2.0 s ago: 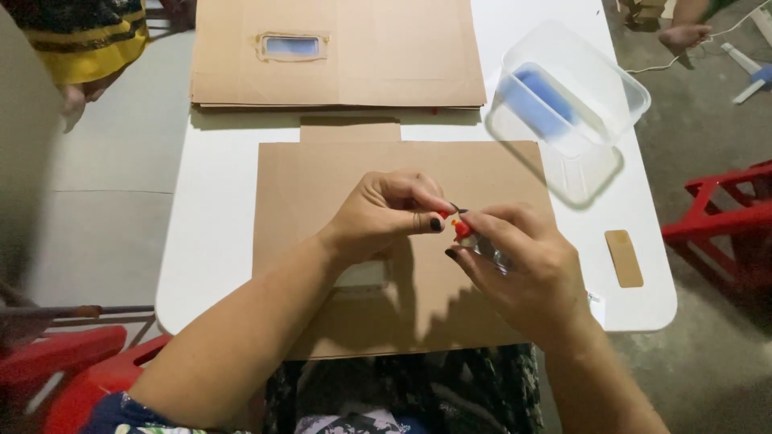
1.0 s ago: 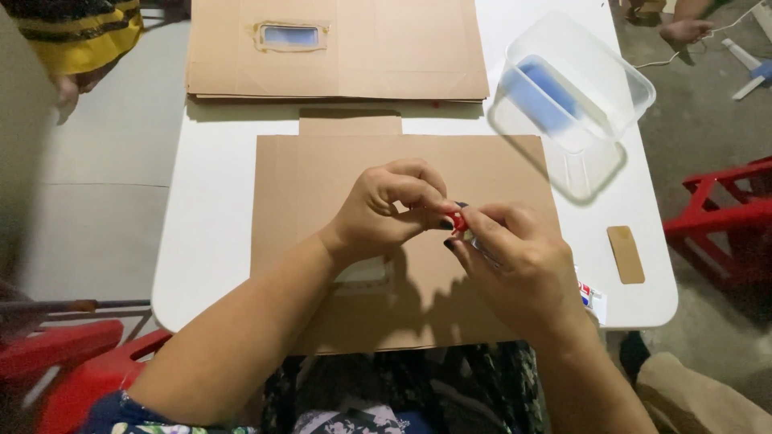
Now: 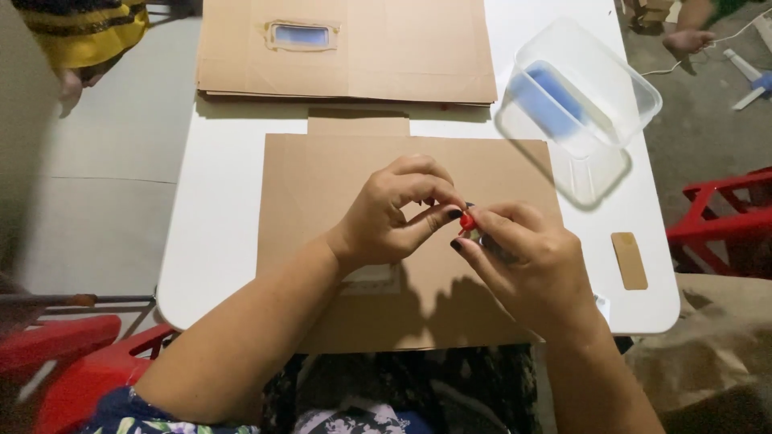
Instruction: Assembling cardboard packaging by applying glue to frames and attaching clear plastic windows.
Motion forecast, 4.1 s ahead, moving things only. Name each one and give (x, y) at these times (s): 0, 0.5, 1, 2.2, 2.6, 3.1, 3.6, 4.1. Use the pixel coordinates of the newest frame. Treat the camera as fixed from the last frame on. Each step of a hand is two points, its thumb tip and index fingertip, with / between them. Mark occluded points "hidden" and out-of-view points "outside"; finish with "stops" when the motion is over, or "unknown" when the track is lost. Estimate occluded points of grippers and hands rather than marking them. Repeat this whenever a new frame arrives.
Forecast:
flattened silver glue tube with red cap: (495, 248) (488, 240) (615, 212) (613, 179) stops
white and blue glue tube with red nozzle: (601, 306) (601, 306) (601, 306) (601, 306) (575, 266) (602, 232) (601, 256) (601, 256)
left hand: (458, 209)/(461, 211) (460, 203)/(454, 208) (428, 156)/(434, 152) (248, 77)/(263, 106) (258, 83)/(254, 89) (285, 125)/(272, 109) (319, 165)/(282, 127) (332, 233)/(335, 177)
right hand: (458, 242)/(464, 216) (457, 230)/(466, 206) (578, 201)/(587, 175) (591, 244)/(579, 253) (563, 274)/(563, 244) (588, 239)/(628, 217) (425, 265)/(420, 262) (366, 246)/(347, 245)

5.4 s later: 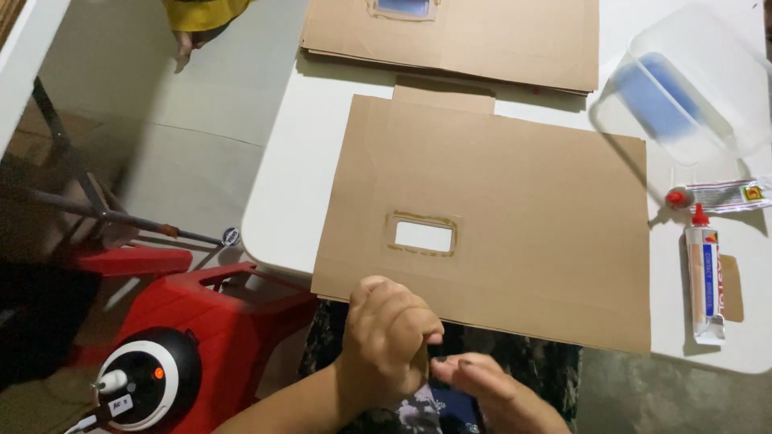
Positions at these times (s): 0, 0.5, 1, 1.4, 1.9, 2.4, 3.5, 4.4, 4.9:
left hand: (417, 320)/(430, 336) (358, 269)/(319, 207) (389, 312)/(357, 229) (383, 312)/(359, 237) (382, 218)/(394, 203) (383, 215)/(399, 212) (411, 217)/(391, 206) (417, 215)/(405, 193) (417, 210)/(411, 191)
right hand: outside/(456, 368) (560, 313)/(602, 264) (560, 311)/(588, 264) (546, 343)/(581, 269) (484, 255)/(475, 246) (471, 238)/(459, 235) (450, 239)/(440, 225) (510, 193)/(506, 187) (509, 219)/(487, 196)

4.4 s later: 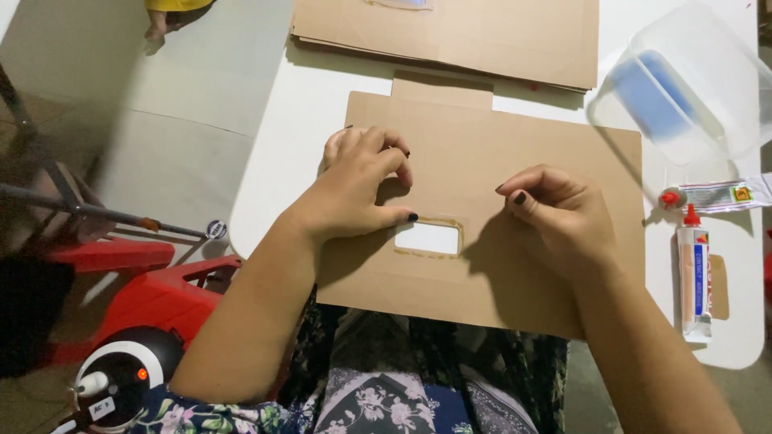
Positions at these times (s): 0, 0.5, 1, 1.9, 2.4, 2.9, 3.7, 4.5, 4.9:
left hand: (414, 214)/(401, 190) (414, 209)/(408, 189) (449, 237)/(444, 243) (375, 218)/(389, 192) (385, 219)/(395, 197) (386, 219)/(395, 197) (407, 296)/(403, 254) (385, 246)/(383, 229) (381, 214)/(372, 216)
right hand: (509, 192)/(505, 186) (509, 219)/(486, 196) (500, 256)/(475, 217) (454, 262)/(451, 226) (455, 279)/(457, 237) (460, 297)/(462, 264) (441, 309)/(437, 254) (435, 310)/(435, 264) (438, 305)/(437, 264)

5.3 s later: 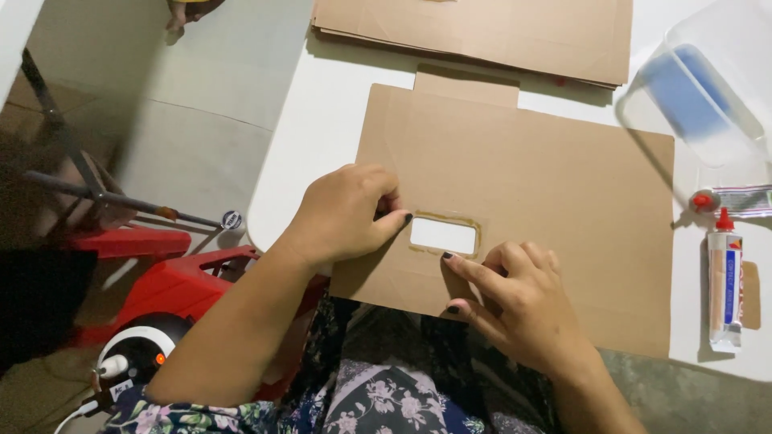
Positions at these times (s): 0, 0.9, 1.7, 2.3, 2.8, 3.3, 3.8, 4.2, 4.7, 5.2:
left hand: (402, 213)/(389, 215) (403, 210)/(390, 208) (416, 197)/(386, 207) (409, 189)/(389, 206) (414, 243)/(408, 235) (421, 244)/(415, 227) (416, 235)/(418, 222) stops
right hand: (453, 304)/(452, 261) (466, 244)/(440, 214) (510, 251)/(484, 249) (502, 276)/(478, 269) (497, 279)/(472, 269) (505, 279)/(482, 253) (501, 246)/(476, 226) (491, 238)/(463, 227) (503, 246)/(470, 232) (505, 229)/(477, 228)

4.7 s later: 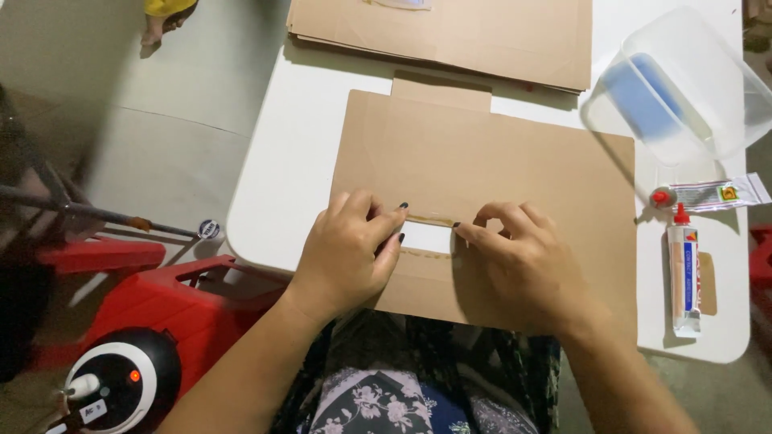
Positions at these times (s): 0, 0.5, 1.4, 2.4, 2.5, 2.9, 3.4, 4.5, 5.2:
left hand: (396, 237)/(401, 221) (395, 237)/(402, 221) (443, 216)/(433, 211) (435, 215)/(432, 211) (433, 210)/(430, 212) (442, 216)/(433, 212) (374, 205)/(356, 208) (349, 183)/(349, 191) (319, 189)/(330, 174)
right hand: (483, 245)/(451, 232) (484, 228)/(457, 228) (489, 281)/(490, 250) (471, 269)/(460, 241) (470, 270)/(461, 242) (470, 270)/(460, 242) (467, 261)/(453, 230) (458, 261)/(444, 254) (430, 314)/(422, 295)

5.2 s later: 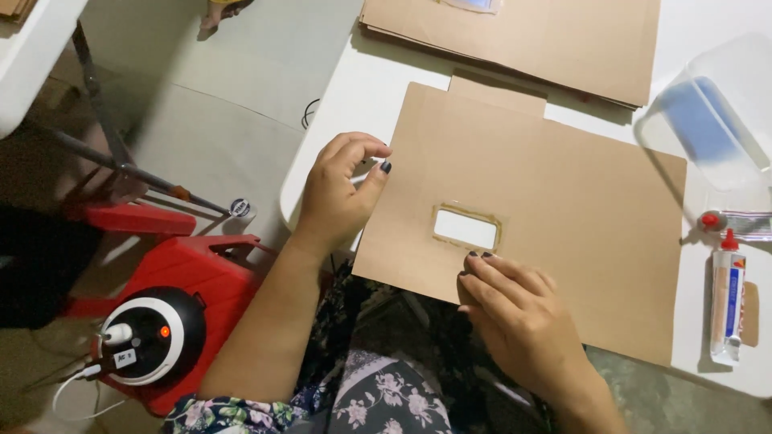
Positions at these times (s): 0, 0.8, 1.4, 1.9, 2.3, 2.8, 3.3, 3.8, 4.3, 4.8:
left hand: (376, 170)/(389, 156) (400, 209)/(388, 163) (394, 213)/(375, 160) (394, 214)/(376, 161) (394, 213)/(376, 161) (394, 211)/(380, 155) (401, 178)/(384, 120) (399, 180)/(385, 123) (400, 180)/(392, 129) (401, 178)/(400, 139)
right hand: (468, 303)/(463, 283) (474, 277)/(461, 258) (452, 252)/(429, 236) (464, 249)/(442, 241) (512, 261)/(488, 254) (535, 255)/(534, 242) (527, 253)/(505, 243) (522, 254)/(505, 233) (522, 254)/(501, 245) (519, 225)/(503, 221)

